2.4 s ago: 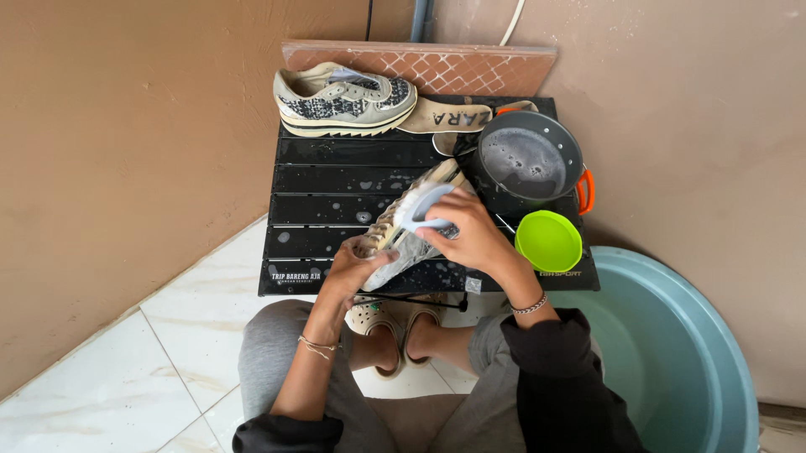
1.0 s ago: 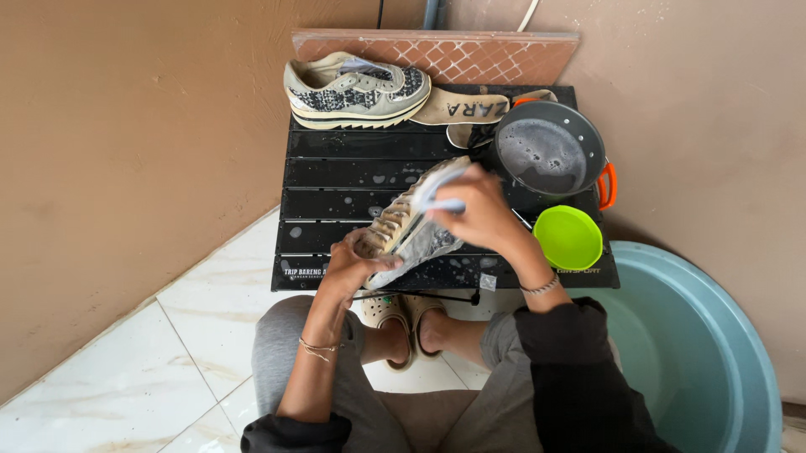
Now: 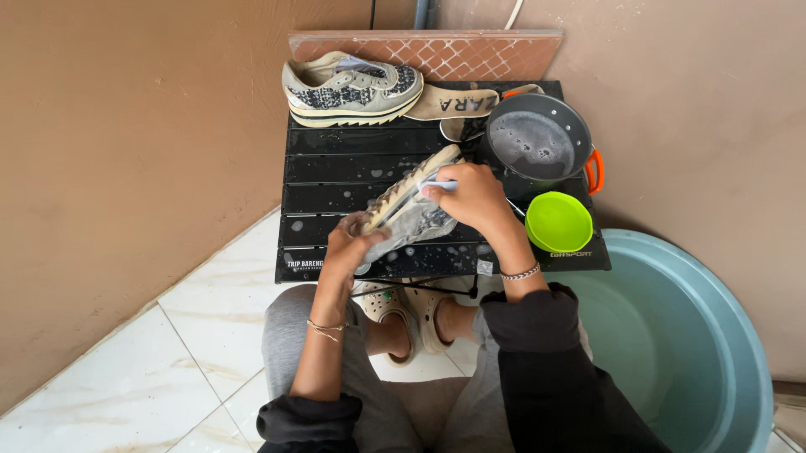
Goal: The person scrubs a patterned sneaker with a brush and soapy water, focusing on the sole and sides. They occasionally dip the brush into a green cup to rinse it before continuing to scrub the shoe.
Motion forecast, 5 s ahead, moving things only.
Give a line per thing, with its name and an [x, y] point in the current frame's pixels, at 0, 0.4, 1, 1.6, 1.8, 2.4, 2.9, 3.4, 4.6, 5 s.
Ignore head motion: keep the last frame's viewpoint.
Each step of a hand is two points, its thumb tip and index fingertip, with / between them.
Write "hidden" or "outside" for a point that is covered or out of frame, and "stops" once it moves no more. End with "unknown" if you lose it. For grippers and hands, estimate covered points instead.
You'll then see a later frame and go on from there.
soapy patterned sneaker: [405, 211] [413, 197] [409, 221] [400, 227] [403, 225] [405, 222] [406, 217] [398, 191] [417, 212] [399, 183]
pale blue scrub brush: [438, 186] [472, 156] [484, 166] [438, 186] [448, 173] [476, 175] [492, 166] [529, 158] [445, 197] [427, 220]
left hand: [392, 231]/[367, 211] [400, 235]/[378, 179] [366, 256]/[371, 212] [365, 252]/[372, 208] [369, 255]/[372, 208] [378, 225]/[325, 188] [380, 215]/[337, 201] [404, 236]/[325, 178] [425, 254]/[399, 205] [389, 204]/[382, 206]
right hand: [432, 191]/[438, 193] [458, 163]/[465, 161] [454, 189]/[461, 183] [424, 207]/[426, 198] [432, 201]/[431, 192] [458, 199]/[460, 199] [488, 178]/[493, 165] [519, 161]/[527, 156] [434, 203]/[443, 197] [416, 236]/[425, 234]

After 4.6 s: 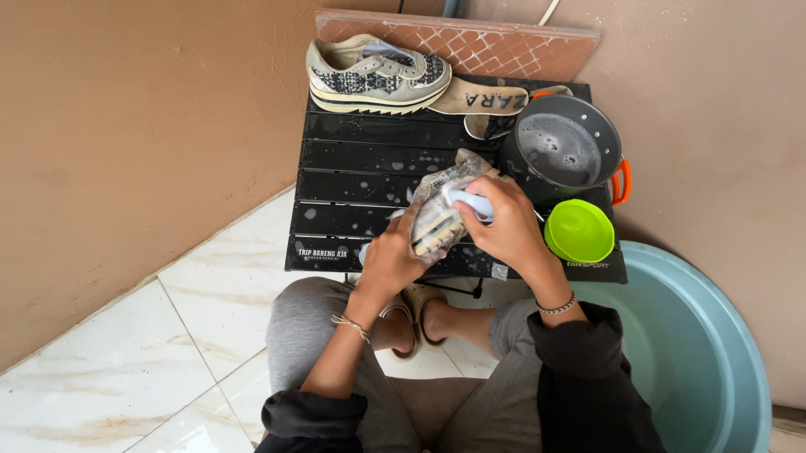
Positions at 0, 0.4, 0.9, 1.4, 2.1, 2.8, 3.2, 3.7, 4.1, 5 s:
soapy patterned sneaker: [437, 211] [420, 180] [402, 175] stops
pale blue scrub brush: [470, 200] [452, 223] [450, 233] [450, 238] [457, 225] [438, 243] [452, 232] [442, 240] [459, 229] [460, 235]
left hand: [442, 256]/[418, 203] [409, 201]/[399, 202] [415, 206]/[400, 210] [413, 197]/[411, 195] [414, 196]/[411, 192] [414, 211]/[412, 207] [413, 205]/[406, 199] [411, 202]/[403, 198] [408, 199]/[402, 194] [404, 191]/[405, 190]
right hand: [458, 205]/[468, 199] [438, 239]/[448, 238] [431, 250]/[441, 244] [439, 244]/[450, 242] [436, 233]/[451, 236] [426, 253]/[439, 253] [441, 237]/[455, 242] [433, 249]/[448, 251] [450, 233]/[466, 241] [450, 243]/[468, 248]

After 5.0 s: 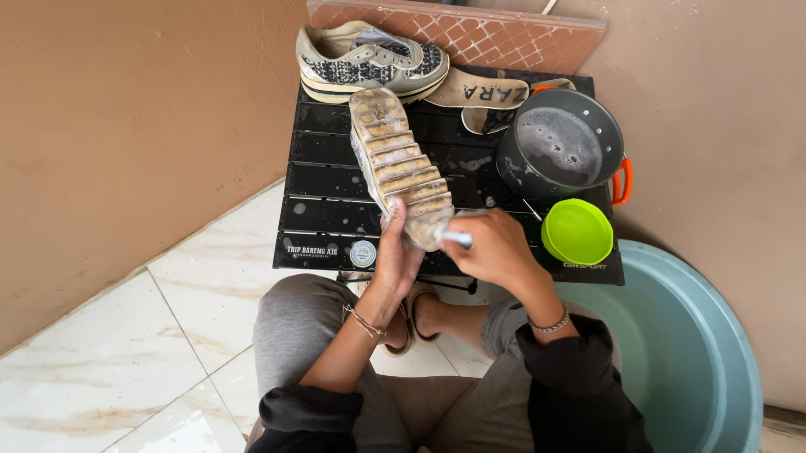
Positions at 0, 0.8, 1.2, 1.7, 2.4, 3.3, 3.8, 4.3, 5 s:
soapy patterned sneaker: [398, 166] [403, 170] [407, 169] [410, 173] [413, 173] [415, 183] [420, 189] stops
pale blue scrub brush: [456, 235] [436, 223] [435, 225] [452, 224] [450, 224] [507, 169] [543, 149] [462, 221] [469, 225]
left hand: [399, 188]/[400, 185] [403, 190]/[393, 197] [408, 195]/[398, 198] [412, 195]/[399, 196] [414, 196]/[400, 198] [423, 208]/[400, 208] [425, 218]/[407, 214] [429, 217]/[409, 215] [442, 229]/[405, 212]
right hand: [445, 244]/[463, 249] [417, 239]/[434, 246] [423, 245]/[436, 249] [444, 238]/[455, 240] [434, 234]/[449, 240] [499, 166]/[514, 161] [528, 146]/[541, 145] [447, 227]/[460, 224] [464, 226]/[473, 228]

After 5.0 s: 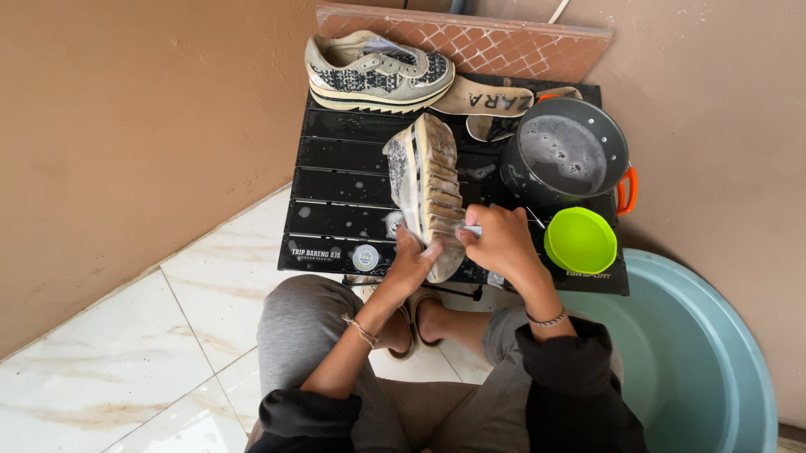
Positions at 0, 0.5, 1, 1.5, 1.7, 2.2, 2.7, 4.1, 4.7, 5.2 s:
pale blue scrub brush: [469, 232] [446, 229] [462, 224] [451, 228] [468, 227] [457, 230] [450, 223] [455, 237] [454, 245] [465, 241]
left hand: [442, 235]/[407, 217] [442, 239]/[402, 220] [443, 239]/[405, 218] [440, 233]/[401, 213] [443, 230]/[403, 212] [440, 232]/[400, 214] [432, 234]/[398, 216] [442, 245]/[396, 213] [444, 259]/[403, 217] [450, 258]/[403, 215]
right hand: [464, 232]/[473, 234] [433, 233]/[439, 234] [451, 224]/[459, 225] [437, 230]/[443, 228] [461, 230]/[471, 233] [443, 232]/[450, 232] [436, 224]/[446, 225] [446, 241]/[454, 243] [445, 253]/[457, 252] [462, 241]/[470, 244]

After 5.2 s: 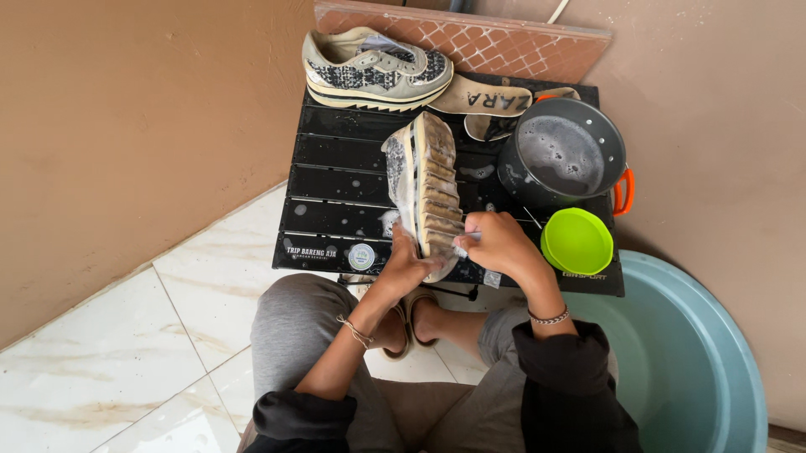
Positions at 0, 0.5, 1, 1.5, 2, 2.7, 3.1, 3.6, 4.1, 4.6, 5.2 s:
soapy patterned sneaker: [423, 195] [429, 196] [428, 198] [430, 196] [430, 199] [429, 198] [428, 197] [430, 197] [428, 196] [429, 196] [442, 213]
pale blue scrub brush: [466, 240] [461, 232] [463, 233] [462, 231] [465, 212] [455, 217] [447, 218] [453, 222] [442, 222] [439, 219] [466, 204]
left hand: [450, 258]/[403, 213] [436, 261]/[404, 212] [437, 259]/[398, 210] [446, 245]/[408, 210] [444, 247]/[405, 210] [443, 243]/[403, 209] [442, 245]/[403, 212] [441, 244]/[401, 213] [438, 241]/[403, 211] [441, 239]/[404, 213] [432, 258]/[414, 218]
right hand: [462, 241]/[471, 244] [452, 230]/[462, 232] [453, 234]/[462, 236] [452, 230]/[458, 231] [459, 210]/[466, 207] [448, 219]/[459, 217] [445, 225]/[448, 222] [455, 220]/[455, 222] [427, 224]/[429, 228] [428, 222]/[427, 224] [463, 193]/[464, 199]

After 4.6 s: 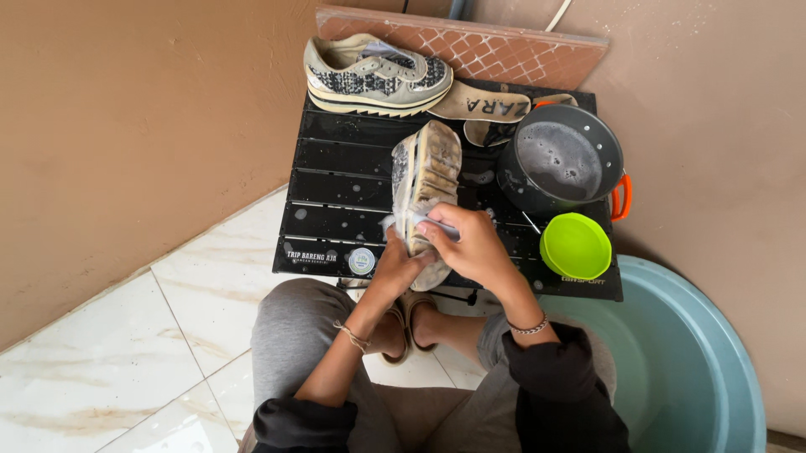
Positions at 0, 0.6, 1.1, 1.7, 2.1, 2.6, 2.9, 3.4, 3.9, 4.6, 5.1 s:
soapy patterned sneaker: [427, 201] [440, 219] [443, 220] stops
pale blue scrub brush: [437, 224] [464, 210] [448, 220] [475, 249] [457, 228] [481, 255] [444, 219] [447, 220] [457, 230] [447, 213] [442, 204]
left hand: [439, 244]/[402, 218] [430, 263]/[412, 223] stops
right hand: [426, 227]/[426, 229] [461, 198]/[462, 205] [438, 215]/[442, 223] [458, 231]/[468, 238] [445, 233]/[465, 242] [461, 236]/[480, 249] [432, 214]/[455, 234] [437, 217]/[458, 234] [447, 224]/[469, 238] [437, 202]/[457, 228] [433, 193]/[447, 215]

